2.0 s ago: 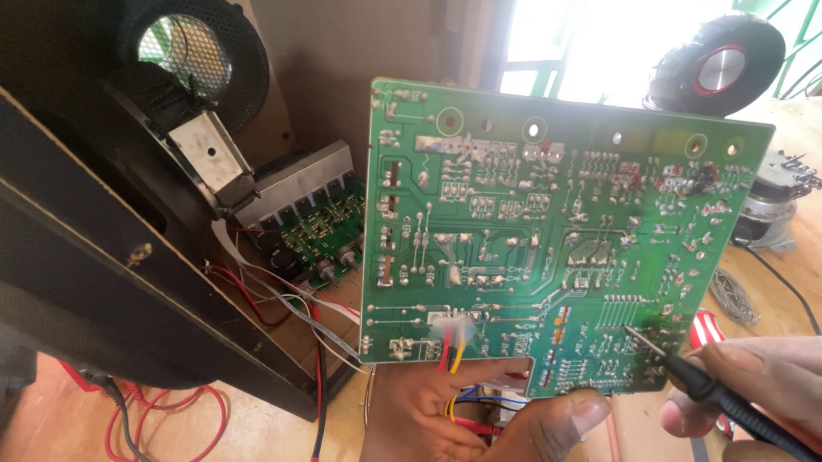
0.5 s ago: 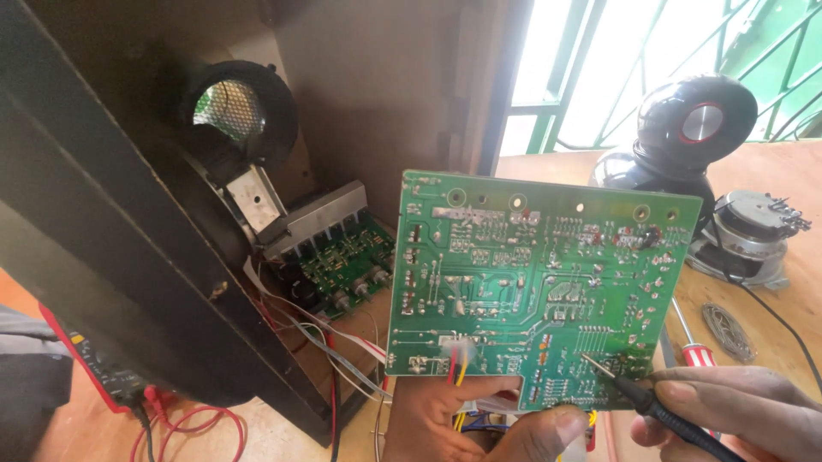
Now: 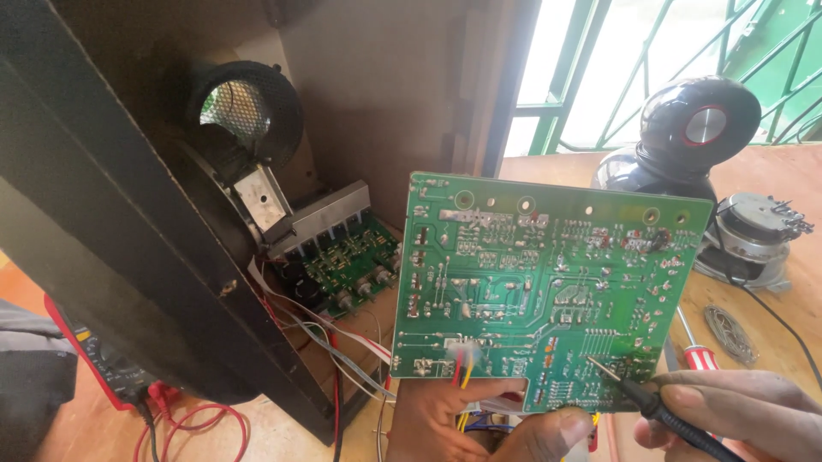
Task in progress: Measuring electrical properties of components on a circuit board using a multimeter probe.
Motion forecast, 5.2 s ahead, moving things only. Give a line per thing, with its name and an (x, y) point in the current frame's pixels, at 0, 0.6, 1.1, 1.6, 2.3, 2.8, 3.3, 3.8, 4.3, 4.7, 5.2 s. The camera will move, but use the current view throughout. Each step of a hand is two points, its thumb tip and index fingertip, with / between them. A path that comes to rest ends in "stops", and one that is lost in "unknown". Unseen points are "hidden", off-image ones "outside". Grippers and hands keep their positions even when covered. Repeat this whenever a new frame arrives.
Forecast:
large green circuit board: (546, 290) (554, 289) (568, 278) (570, 286) (560, 288) (583, 297) (582, 309) (576, 310) (555, 304) (555, 304) (562, 305)
black multimeter probe: hidden (688, 434) (706, 417) (695, 424) (684, 409) (701, 390) (702, 401) (703, 418) (686, 416) (696, 415) (719, 412)
left hand: (604, 403)/(598, 377) (628, 405)/(621, 376) (631, 418)/(627, 381) (638, 412)/(637, 375) (624, 406)/(632, 361) (613, 432)/(622, 374) (586, 434)/(601, 377) (613, 444)/(619, 386) (611, 446)/(611, 396) (622, 433)/(618, 386) (619, 426)/(611, 384)

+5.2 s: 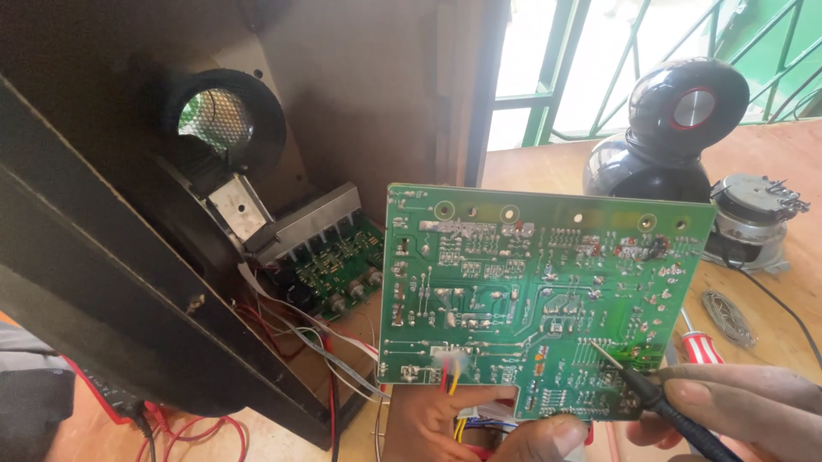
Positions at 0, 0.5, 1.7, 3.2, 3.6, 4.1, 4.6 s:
large green circuit board: (534, 302) (529, 299) (535, 302) (554, 297) (549, 309) (543, 314) (539, 315)
black multimeter probe: (668, 411) (668, 408) (683, 388) (789, 385) (816, 425) outside outside
left hand: (582, 423)/(583, 380) (579, 424)/(575, 384) (592, 402)/(577, 373) outside/(647, 432) outside outside outside/(598, 456)
right hand: (639, 311)/(632, 222) (731, 444)/(725, 361) (709, 358)/(714, 250) (730, 419)/(737, 370) (720, 440)/(750, 392) (704, 448)/(740, 411) outside/(798, 385)

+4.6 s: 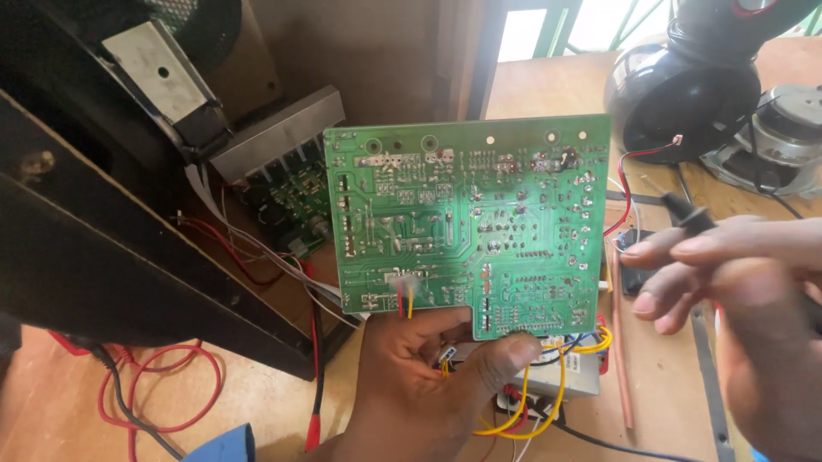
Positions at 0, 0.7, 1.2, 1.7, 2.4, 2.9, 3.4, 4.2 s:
black multimeter probe: (719, 250) (719, 319) (690, 254) (664, 282) (659, 295) (668, 304) (677, 310) (679, 314)
left hand: (529, 344)/(531, 334) (532, 341)/(538, 330) (539, 352)/(534, 316) (534, 336)/(529, 304) (537, 331)/(537, 300) (532, 329)/(539, 297) (534, 331)/(530, 312) (541, 333)/(541, 296)
right hand: (750, 279)/(690, 254) (718, 343)/(676, 286) (702, 282)/(641, 231) (683, 305)/(623, 256) (642, 292)/(636, 307) (638, 316)/(649, 312) (656, 321)/(661, 292) (678, 341)/(661, 353)

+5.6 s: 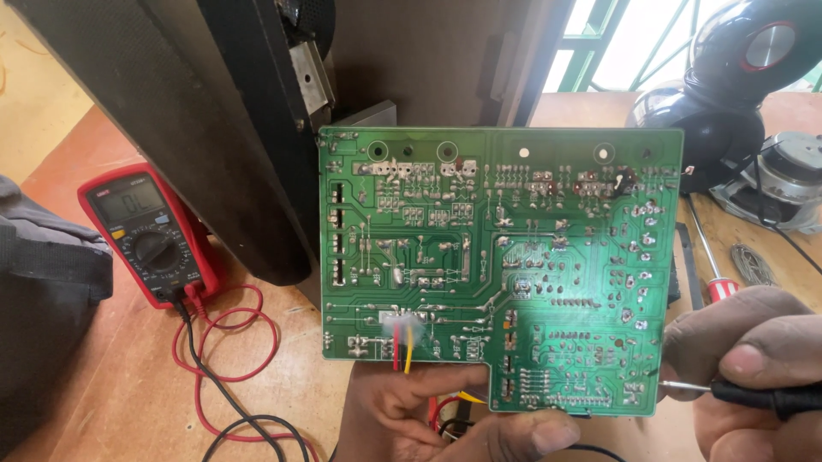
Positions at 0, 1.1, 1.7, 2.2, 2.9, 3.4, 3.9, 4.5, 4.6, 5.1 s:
large green circuit board: (498, 263) (523, 258) (536, 285) (503, 267) (469, 243) (474, 257) (477, 258) (459, 253) (460, 250) (474, 245)
black multimeter probe: (760, 398) (811, 410) outside (735, 402) (679, 364) (673, 383) (693, 382) (804, 394) (788, 395) (716, 400)
left hand: (576, 424)/(586, 386) (529, 400)/(546, 359) (476, 386)/(536, 334) outside (486, 441)/outside (497, 445)/(508, 437) (502, 440)/(512, 421) (526, 425)/(515, 413) (523, 425)/(503, 384) (528, 424)/(445, 363)
right hand: (731, 424)/(742, 359) outside/(773, 352) outside/(735, 359) (650, 419)/(627, 363) (617, 370)/(589, 336) (611, 387)/(582, 351) (618, 378)/(592, 343) (743, 325)/(776, 369) (738, 371)/(787, 411) (709, 427)/(768, 393)

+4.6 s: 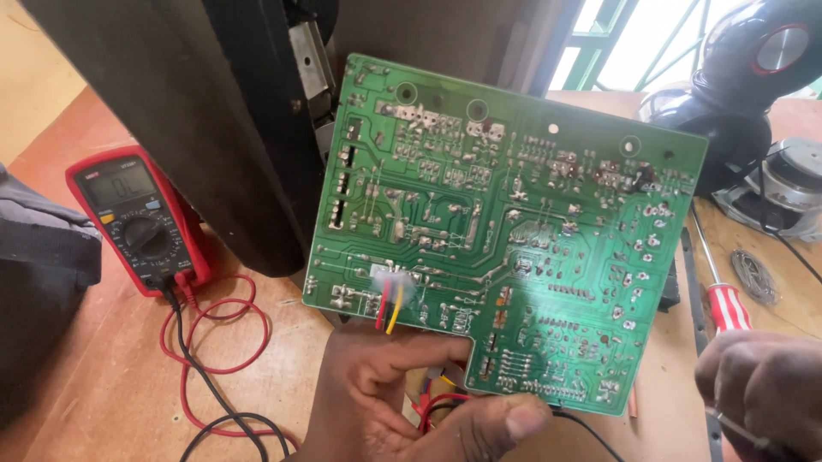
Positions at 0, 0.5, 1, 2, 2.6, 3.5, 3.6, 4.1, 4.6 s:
large green circuit board: (501, 234) (513, 231) (521, 239) (541, 246) (539, 247) (539, 245) stops
black multimeter probe: (766, 424) (699, 419) (703, 446) outside (686, 460) (685, 456) (687, 456) (704, 453) (735, 429)
left hand: (543, 409)/(519, 371) (542, 410)/(462, 341) (562, 407)/(546, 400) (575, 421)/(499, 458) (570, 426)/(523, 439) (570, 427)/(554, 423) (571, 425)/(524, 444) (578, 429)/outside (577, 434)/(496, 461)
right hand: (717, 397)/(752, 440) (685, 443)/(751, 419) outside/(755, 461) (721, 460)/outside (709, 456)/outside outside outside (752, 455)/(744, 455) (781, 427)/(739, 458)

